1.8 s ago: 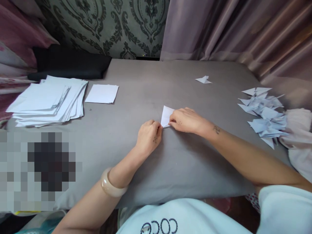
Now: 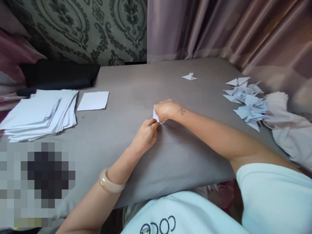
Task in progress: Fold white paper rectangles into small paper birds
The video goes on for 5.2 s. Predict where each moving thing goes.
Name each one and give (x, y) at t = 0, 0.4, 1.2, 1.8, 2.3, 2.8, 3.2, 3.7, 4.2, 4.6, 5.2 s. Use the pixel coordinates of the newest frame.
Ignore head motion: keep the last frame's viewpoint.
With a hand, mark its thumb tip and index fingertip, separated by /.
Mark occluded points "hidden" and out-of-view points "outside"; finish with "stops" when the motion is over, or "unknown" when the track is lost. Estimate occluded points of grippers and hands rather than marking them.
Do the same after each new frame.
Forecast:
partly folded white paper bird: (156, 115) (163, 113) (159, 114) (159, 115) (159, 115) (158, 115) (157, 116) (157, 116) (159, 114) (160, 114) (160, 118)
left hand: (154, 128)/(162, 126) (155, 129)/(163, 125) (155, 130)/(163, 123) (155, 131)/(160, 129) (153, 128)/(156, 128) (145, 121)/(147, 122) (144, 121)/(147, 122) (145, 121)/(147, 122) (148, 123)/(155, 119) (152, 122)/(158, 119) (158, 127)/(160, 126)
right hand: (161, 120)/(157, 117) (175, 105)/(171, 106) (170, 123)/(162, 120) (168, 129)/(162, 123) (165, 131)/(160, 125) (161, 135)/(159, 125) (159, 136)/(155, 126) (159, 136)/(158, 125) (165, 129)/(164, 121) (169, 118)/(168, 118) (173, 120)/(169, 119)

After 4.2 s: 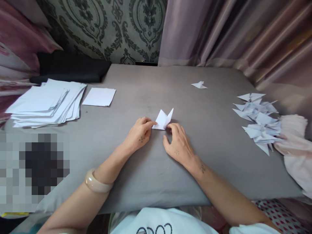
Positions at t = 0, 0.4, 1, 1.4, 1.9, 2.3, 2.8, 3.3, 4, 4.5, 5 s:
left hand: (149, 127)/(157, 124) (153, 127)/(160, 125) (159, 133)/(162, 133) (164, 133)/(161, 135) (164, 130)/(161, 135) (164, 128)/(161, 134) (163, 128)/(161, 134) (162, 129)/(162, 134) (163, 129)/(162, 134) (163, 128)/(161, 131) (160, 128)/(160, 130)
right hand: (166, 136)/(166, 128) (172, 126)/(171, 125) (176, 129)/(172, 127) (169, 135)/(167, 136) (172, 134)/(171, 135) (172, 133)/(171, 135) (172, 132)/(172, 134) (174, 133)/(173, 135) (174, 137)/(166, 138) (166, 140)/(164, 139) (161, 142)/(161, 133)

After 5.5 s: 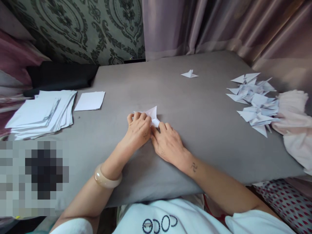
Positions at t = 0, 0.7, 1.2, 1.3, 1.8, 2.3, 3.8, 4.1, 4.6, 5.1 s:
partly folded white paper bird: (153, 116) (150, 116) (152, 114) (152, 114) (150, 113) (148, 115) (146, 118) (148, 117) (155, 113) (152, 114)
left hand: (148, 125)/(150, 126) (145, 126)/(147, 128) (141, 129)/(143, 129) (142, 130)/(145, 128) (142, 127)/(143, 129) (140, 124)/(142, 127) (136, 127)/(143, 124) (143, 130)/(153, 126) (145, 129)/(153, 124) (146, 131)/(153, 125)
right hand: (152, 136)/(153, 129) (155, 129)/(153, 129) (155, 127)/(154, 127) (155, 127)/(154, 128) (151, 124)/(156, 127) (152, 120)/(155, 122) (152, 120)/(152, 118) (152, 121)/(151, 118) (168, 120)/(166, 119) (160, 125)/(157, 118)

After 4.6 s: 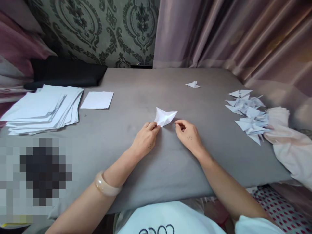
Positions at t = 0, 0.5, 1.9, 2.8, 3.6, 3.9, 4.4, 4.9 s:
partly folded white paper bird: (164, 117) (162, 117) (159, 118) (156, 117) (158, 120) (162, 131) (159, 142) (162, 149)
left hand: (155, 132)/(162, 127) (155, 133)/(161, 128) (152, 126)/(152, 125) (149, 129)/(150, 120) (163, 126)/(158, 122) (162, 132)/(159, 129) (158, 133)/(158, 132) (161, 135)/(159, 136)
right hand: (177, 124)/(174, 123) (169, 129)/(166, 122) (161, 137)/(159, 127) (162, 124)/(160, 124) (166, 125)/(164, 125) (169, 133)/(166, 134) (169, 139)/(166, 141) (169, 139)/(166, 142)

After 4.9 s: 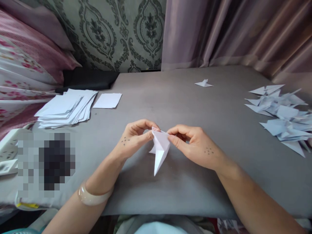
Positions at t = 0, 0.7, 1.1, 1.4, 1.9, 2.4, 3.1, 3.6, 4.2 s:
partly folded white paper bird: (160, 147) (166, 146) (168, 145) (171, 143) (171, 141) (173, 146) (174, 152) (173, 147) (169, 119)
left hand: (159, 131)/(158, 132) (155, 130)/(158, 130) (161, 136)/(159, 134) (161, 134)/(160, 135) (159, 134)/(158, 135) (160, 136)/(159, 138) (163, 137)/(164, 131) (161, 135)/(158, 139) (163, 132)/(160, 116)
right hand: (168, 136)/(165, 140) (170, 131)/(167, 135) (171, 132)/(168, 135) (171, 131)/(169, 134) (170, 132)/(170, 136) (170, 133)/(165, 136) (168, 137)/(171, 143) (169, 133)/(169, 140) (177, 121)/(178, 120)

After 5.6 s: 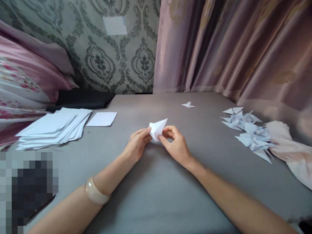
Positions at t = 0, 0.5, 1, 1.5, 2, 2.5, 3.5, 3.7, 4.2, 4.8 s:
partly folded white paper bird: (157, 129) (160, 131) (159, 134) (158, 135) (158, 136) (159, 137) (159, 137) (159, 137) (158, 136) (159, 138)
left hand: (152, 128)/(151, 131) (156, 131)/(150, 124) (158, 134)/(156, 132) (158, 135)/(157, 133) (157, 136)/(157, 136) (158, 137)/(159, 137) (157, 140)/(159, 140) stops
right hand: (160, 136)/(163, 131) (166, 134)/(168, 128) (165, 135)/(163, 131) (165, 135)/(162, 131) (166, 135)/(162, 133) (165, 137)/(161, 136) (165, 142)/(161, 141) (165, 142)/(160, 143) (166, 140)/(162, 141) (166, 141)/(161, 140)

